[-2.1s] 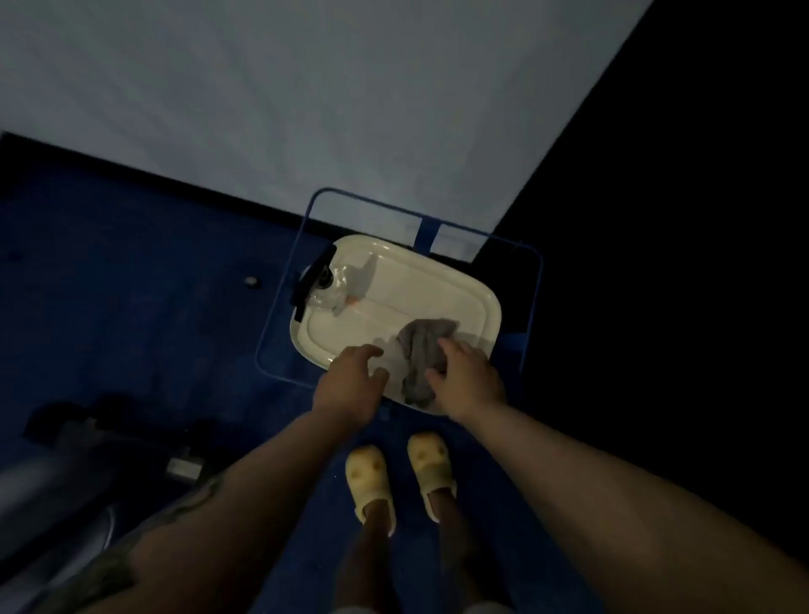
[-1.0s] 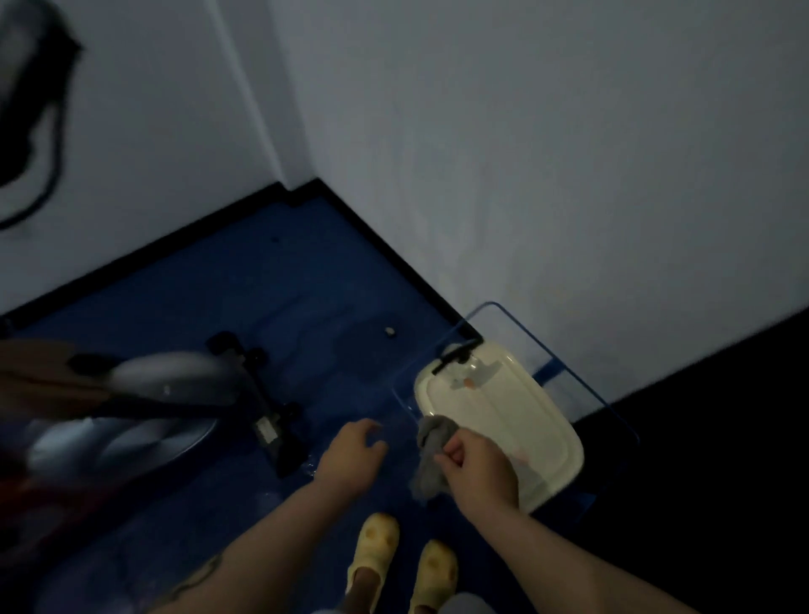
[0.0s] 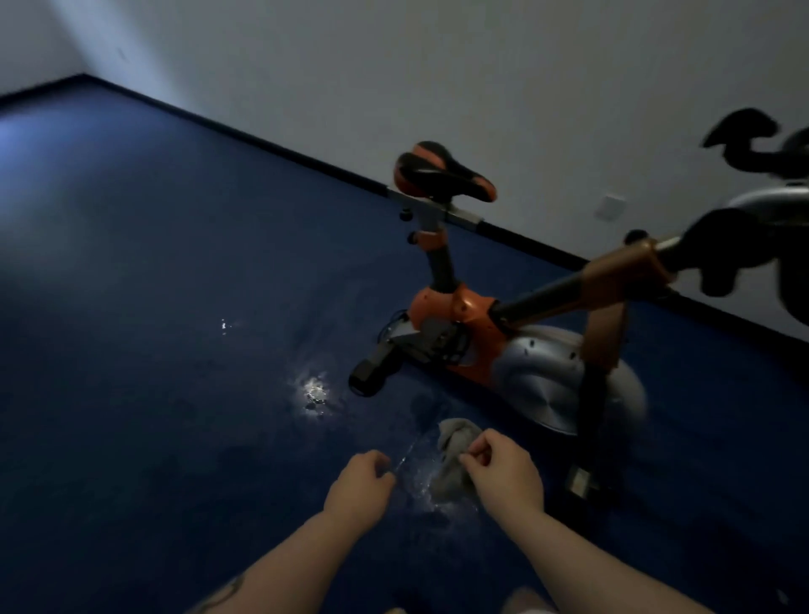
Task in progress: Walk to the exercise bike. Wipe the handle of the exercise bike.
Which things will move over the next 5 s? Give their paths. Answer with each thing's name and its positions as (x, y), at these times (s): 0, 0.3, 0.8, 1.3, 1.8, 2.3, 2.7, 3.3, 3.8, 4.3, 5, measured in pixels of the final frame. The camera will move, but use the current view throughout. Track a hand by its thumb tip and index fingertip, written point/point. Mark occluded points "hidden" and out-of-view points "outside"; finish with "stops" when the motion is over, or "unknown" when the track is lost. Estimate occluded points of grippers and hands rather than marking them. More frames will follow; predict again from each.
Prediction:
gray cloth: (453, 458) (398, 381) (359, 275) (288, 224) (301, 173) (331, 138) (377, 126) (474, 122) (527, 127) (592, 104) (746, 77)
left hand: (387, 472)/(387, 457) (354, 399)/(354, 389) (319, 297)/(320, 293) (258, 239)/(263, 240) (284, 188)/(290, 190) (313, 154)/(319, 158) (364, 127)/(371, 132) (465, 123)/(472, 130) (532, 130)/(538, 137) (596, 118)/(606, 123) (745, 109)/(760, 99)
right hand: (461, 456)/(473, 464) (404, 376)/(415, 379) (363, 276)/(369, 275) (295, 222)/(299, 222) (307, 175)/(308, 174) (338, 139)/(338, 138) (382, 130)/(379, 128) (477, 127)/(474, 125) (529, 134)/(524, 130) (588, 114)/(583, 106) (739, 91)/(736, 78)

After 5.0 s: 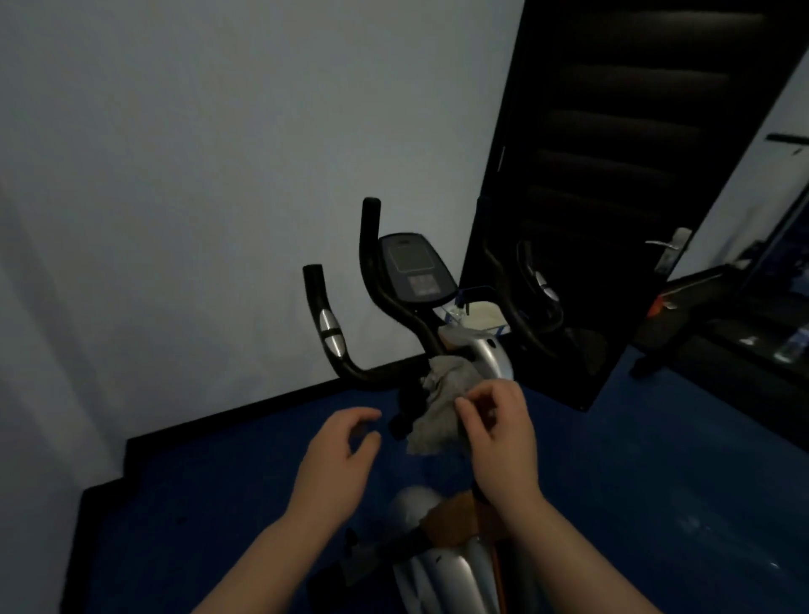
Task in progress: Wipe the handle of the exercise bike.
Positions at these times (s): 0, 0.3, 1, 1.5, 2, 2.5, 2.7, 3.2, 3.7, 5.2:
gray cloth: (442, 403) (414, 390) (414, 404) (436, 411) (441, 394) (456, 397) (465, 405) (467, 364) (421, 364) (431, 378)
left hand: (375, 433)/(383, 411) (376, 406)/(384, 386) (391, 399)/(409, 391) (407, 387)/(417, 374) (402, 377)/(424, 374) (408, 377)/(422, 376) (411, 373)/(425, 376) (407, 366)/(424, 377) (398, 367)/(422, 374) (417, 358)/(425, 368)
right hand: (461, 401)/(466, 404) (425, 384)/(427, 364) (418, 416)/(408, 396) (455, 419)/(440, 399) (452, 379)/(444, 380) (453, 401)/(448, 402) (465, 398)/(465, 406) (464, 380)/(469, 370) (424, 368)/(425, 359) (435, 364)/(436, 368)

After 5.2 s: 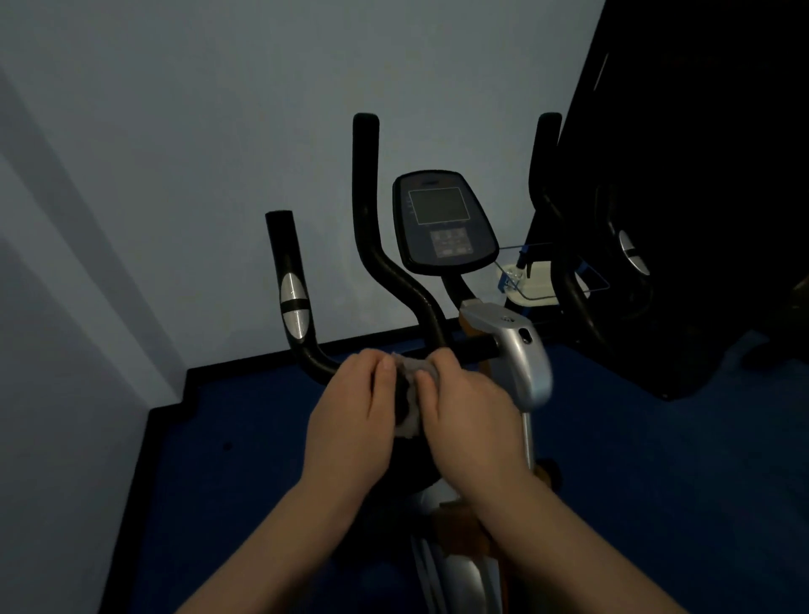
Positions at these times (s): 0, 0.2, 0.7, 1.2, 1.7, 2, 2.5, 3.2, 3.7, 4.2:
gray cloth: (411, 386) (448, 436) (441, 342) (446, 342) (456, 365) (437, 320) (430, 326) (435, 325) (448, 306) (452, 337)
left hand: (389, 358)/(406, 370) (397, 365)/(406, 361) (406, 345)/(400, 327) (398, 349)/(398, 343) (397, 349)/(398, 340) (396, 348)/(399, 341) (398, 352)/(401, 344) (395, 349)/(403, 343) (386, 331)/(396, 321) (382, 337)/(397, 337)
right hand: (417, 369)/(423, 372) (454, 434)/(449, 432) (440, 374)/(439, 368) (443, 356)/(447, 360) (449, 383)/(449, 384) (442, 303)/(452, 309) (433, 324)/(443, 330) (425, 309)/(440, 319) (428, 295)/(448, 303) (437, 324)/(450, 338)

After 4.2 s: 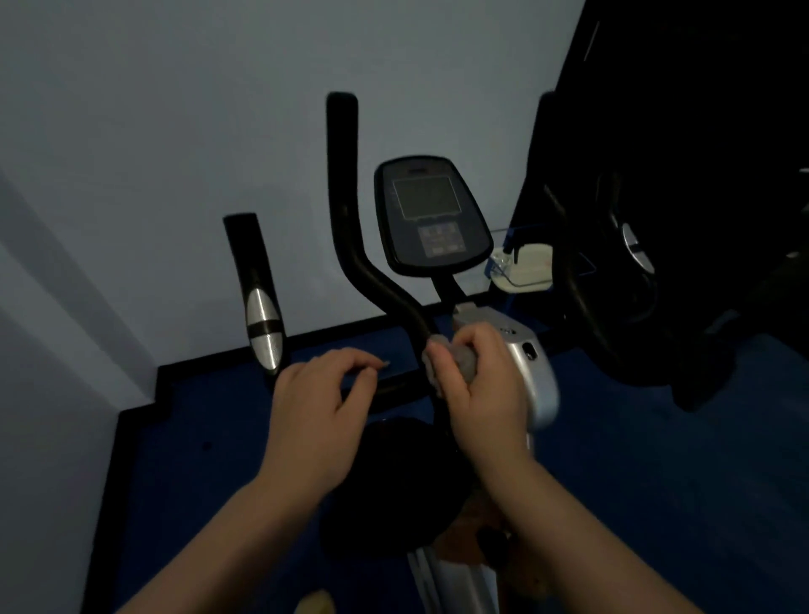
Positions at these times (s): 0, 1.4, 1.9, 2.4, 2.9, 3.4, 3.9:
gray cloth: (451, 362) (334, 219) (341, 217) (364, 243) (360, 252) (338, 83) (354, 155)
left hand: (370, 366)/(387, 364) (292, 229)/(288, 213) (287, 232)/(288, 219) (285, 232)/(289, 222) stops
right hand: (434, 347)/(448, 363) (310, 218)/(333, 224) (319, 203)/(342, 210) (342, 231)/(361, 235) (334, 255)/(360, 244) (325, 71)/(339, 63) (348, 135)/(355, 142)

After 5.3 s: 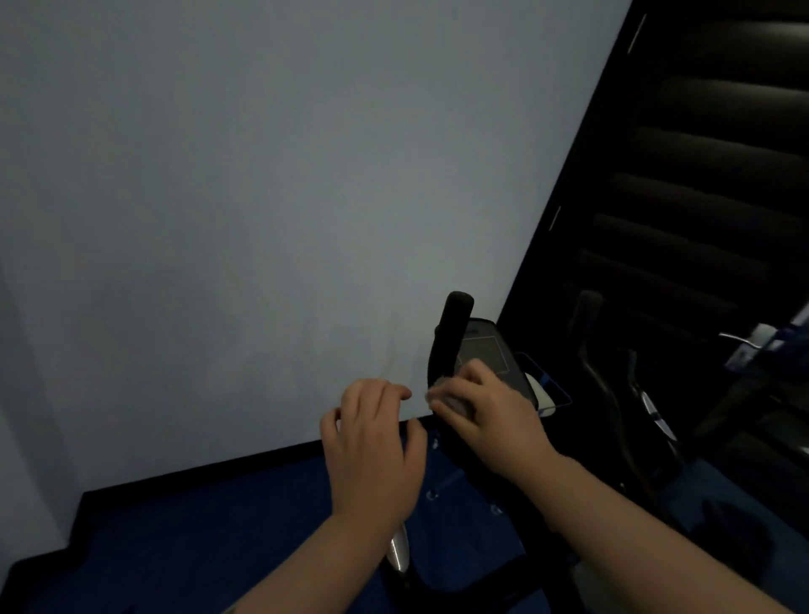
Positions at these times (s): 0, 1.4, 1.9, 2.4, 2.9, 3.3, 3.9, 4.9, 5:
gray cloth: (450, 399) outside (564, 542) (569, 542) (569, 564) outside (589, 595) (602, 595) outside
left hand: (411, 422)/(412, 401) (554, 590)/(543, 544) (527, 586)/(518, 554) (524, 585)/(514, 555) (524, 587)/(515, 559) (526, 588)/(520, 561) stops
right hand: (431, 409)/(430, 398) (590, 608)/(590, 599) (578, 532)/(560, 523) (558, 530)/(559, 537) (548, 527)/(564, 533) outside (563, 575)/(578, 556) (588, 610)/(592, 602) outside

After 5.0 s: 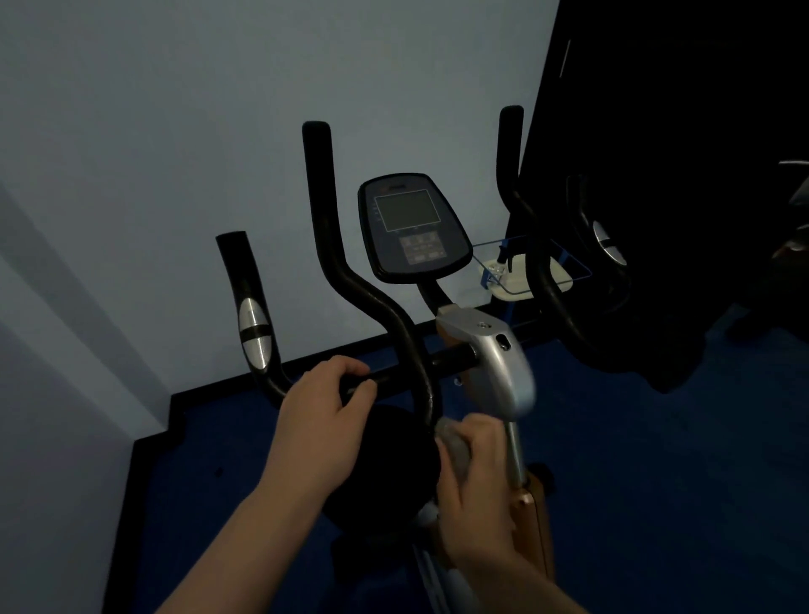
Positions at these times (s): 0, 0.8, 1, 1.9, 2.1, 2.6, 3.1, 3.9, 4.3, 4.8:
gray cloth: (454, 447) (451, 384) (440, 333) (363, 289) (357, 284) (338, 259) (311, 134) (322, 156) (326, 171) (333, 211)
left hand: (370, 377)/(373, 364) (370, 376)/(373, 363) (368, 377)/(373, 362) (249, 268)/(256, 240) (250, 244)/(248, 213) (247, 243)/(263, 229) (252, 248)/(264, 230) (257, 248)/(260, 232) (259, 250)/(262, 235) (263, 250)/(263, 238)
right hand: (436, 438)/(441, 432) (425, 375)/(441, 383) (415, 321)/(434, 327) (367, 296)/(349, 263) (369, 303)/(342, 261) (343, 275)/(322, 238) (326, 142)/(312, 104) (332, 170)/(318, 144) (329, 179)/(328, 152) (326, 215)/(328, 204)

